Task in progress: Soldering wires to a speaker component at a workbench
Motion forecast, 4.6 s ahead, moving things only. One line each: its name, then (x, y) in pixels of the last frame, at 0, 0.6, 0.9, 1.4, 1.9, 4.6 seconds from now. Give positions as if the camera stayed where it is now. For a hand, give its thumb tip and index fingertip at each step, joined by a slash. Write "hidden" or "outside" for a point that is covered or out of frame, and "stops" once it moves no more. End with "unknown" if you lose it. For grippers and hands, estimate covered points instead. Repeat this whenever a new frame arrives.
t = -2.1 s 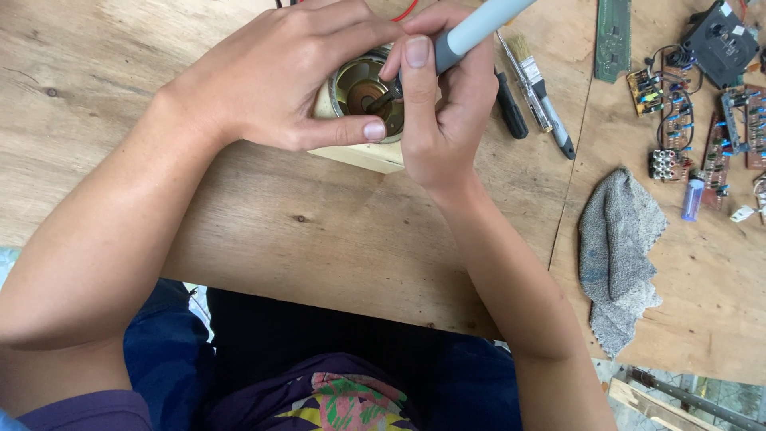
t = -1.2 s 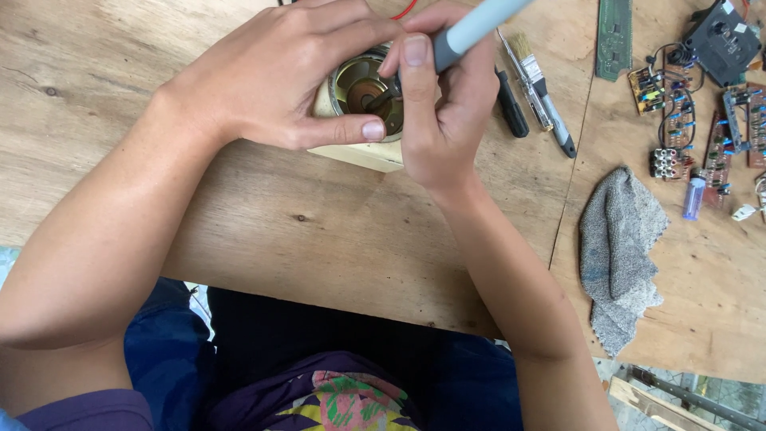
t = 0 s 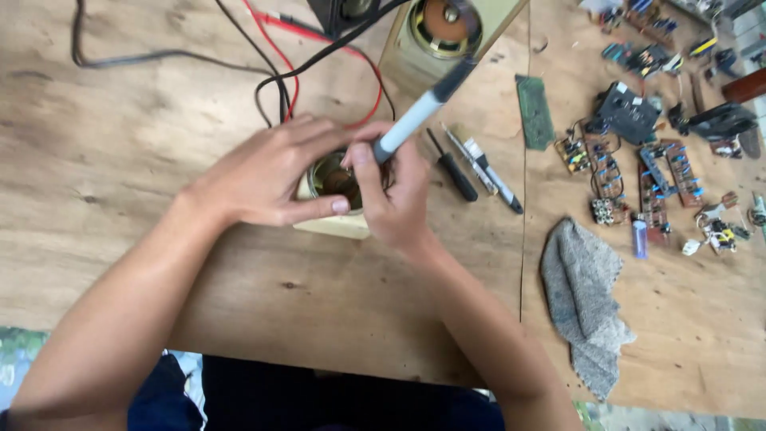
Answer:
grey and light blue soldering iron: (403, 128) (402, 143) (396, 147) (395, 137) (406, 143) (506, 99)
left hand: (353, 210)/(369, 133) (354, 208)/(367, 143) (355, 206)/(363, 144) (355, 209)/(372, 137) (351, 235)/(369, 139) (77, 146)/(39, 107)
right hand: (362, 148)/(360, 140) (364, 156)/(360, 142) (362, 156)/(360, 146) (363, 157)/(359, 144) (366, 151)/(365, 142) (464, 100)/(464, 80)

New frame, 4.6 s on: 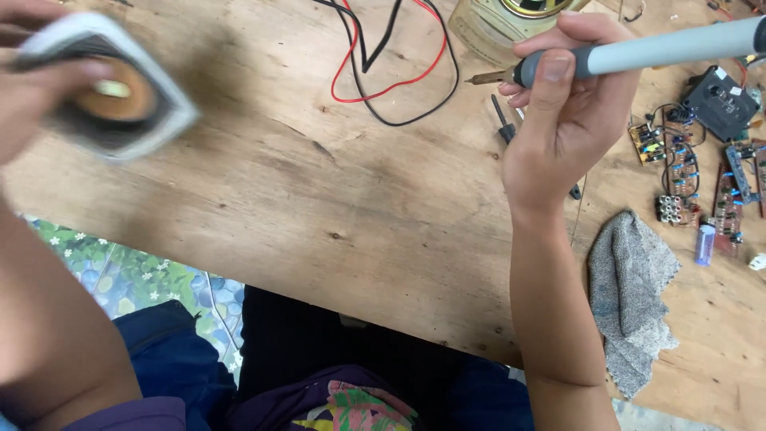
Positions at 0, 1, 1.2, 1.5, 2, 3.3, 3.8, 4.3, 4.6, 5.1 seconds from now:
grey and light blue soldering iron: (616, 57) (476, 139) (462, 132) (414, 170) (398, 183) stops
silver and black speaker: (110, 89) (292, 85) (290, 84) (289, 85) (292, 88) (286, 89) (288, 88) stops
left hand: (139, 72)/(107, 27) (276, 106)/(282, 38) (269, 99)/(283, 31) (290, 66)/(308, 27) (276, 23)/(312, 32) (255, 22)/(256, 38) (259, 21)/(267, 34) (272, 13)/(308, 25) stops
right hand: (565, 54)/(566, 31) (433, 113)/(438, 100) (422, 104)/(427, 95) (384, 141)/(387, 131) (369, 150)/(369, 143) (367, 148)/(365, 138) (367, 148)/(364, 137) (366, 148)/(364, 138) (367, 149)/(365, 139) (372, 149)/(370, 140)

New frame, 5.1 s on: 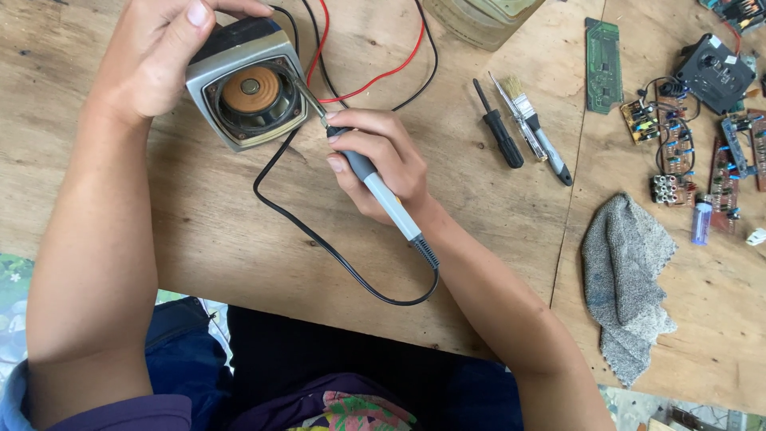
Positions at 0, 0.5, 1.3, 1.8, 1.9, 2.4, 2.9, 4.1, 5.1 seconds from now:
silver and black speaker: (247, 86) (247, 86) (245, 87) (253, 87) (250, 84) (248, 82) hidden hidden (256, 59)
left hand: (210, 5)/(261, 16) (207, 4)/(259, 13) (204, 9)/(240, 22) (215, 4)/(270, 19) (214, 5)/(270, 19) outside/(260, 7) (116, 371)/outside outside unknown
right hand: (339, 152)/(335, 142) (335, 153)/(335, 142) (327, 155)/(325, 143) (330, 153)/(329, 145) (329, 153)/(328, 144) (330, 152)/(326, 142) (348, 142)/(339, 147) (376, 60)/(372, 61) (330, 147)/(327, 141)

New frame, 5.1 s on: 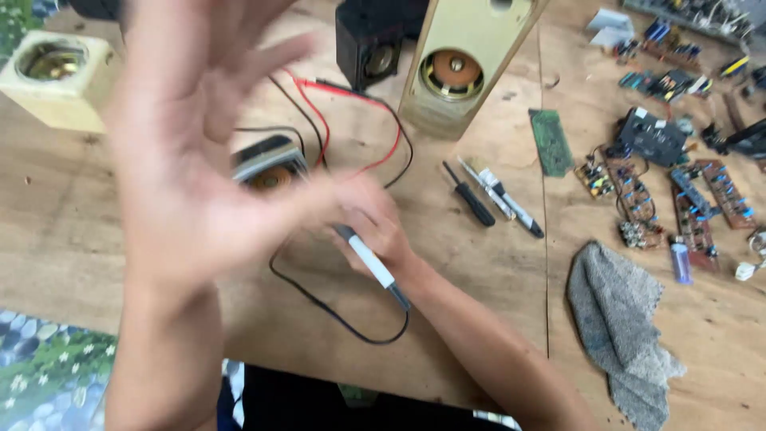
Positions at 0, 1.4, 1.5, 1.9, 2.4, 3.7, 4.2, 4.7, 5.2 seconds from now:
grey and light blue soldering iron: (357, 244) (359, 262) (354, 266) (338, 273) (339, 272) (344, 276) stops
silver and black speaker: (270, 168) (278, 185) stops
left hand: (358, 158)/outside (235, 166)/(298, 148) (239, 169)/(298, 148) (241, 171)/(298, 148) (245, 171)/(298, 149) stops
right hand: (327, 223)/(324, 219) (325, 246)/(323, 238) (318, 252)/(315, 245) (302, 254)/(299, 252) (300, 252)/(300, 251) (307, 261)/(306, 256) stops

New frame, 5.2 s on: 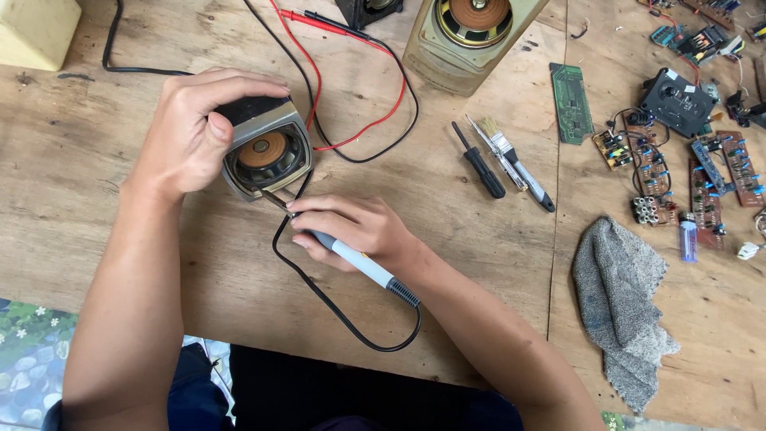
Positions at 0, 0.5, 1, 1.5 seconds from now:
grey and light blue soldering iron: (340, 248) (340, 248) (357, 243) (374, 231)
right hand: (297, 231)/(297, 224) (298, 230)/(297, 224) (322, 212)/(319, 215) (343, 200)/(337, 204)

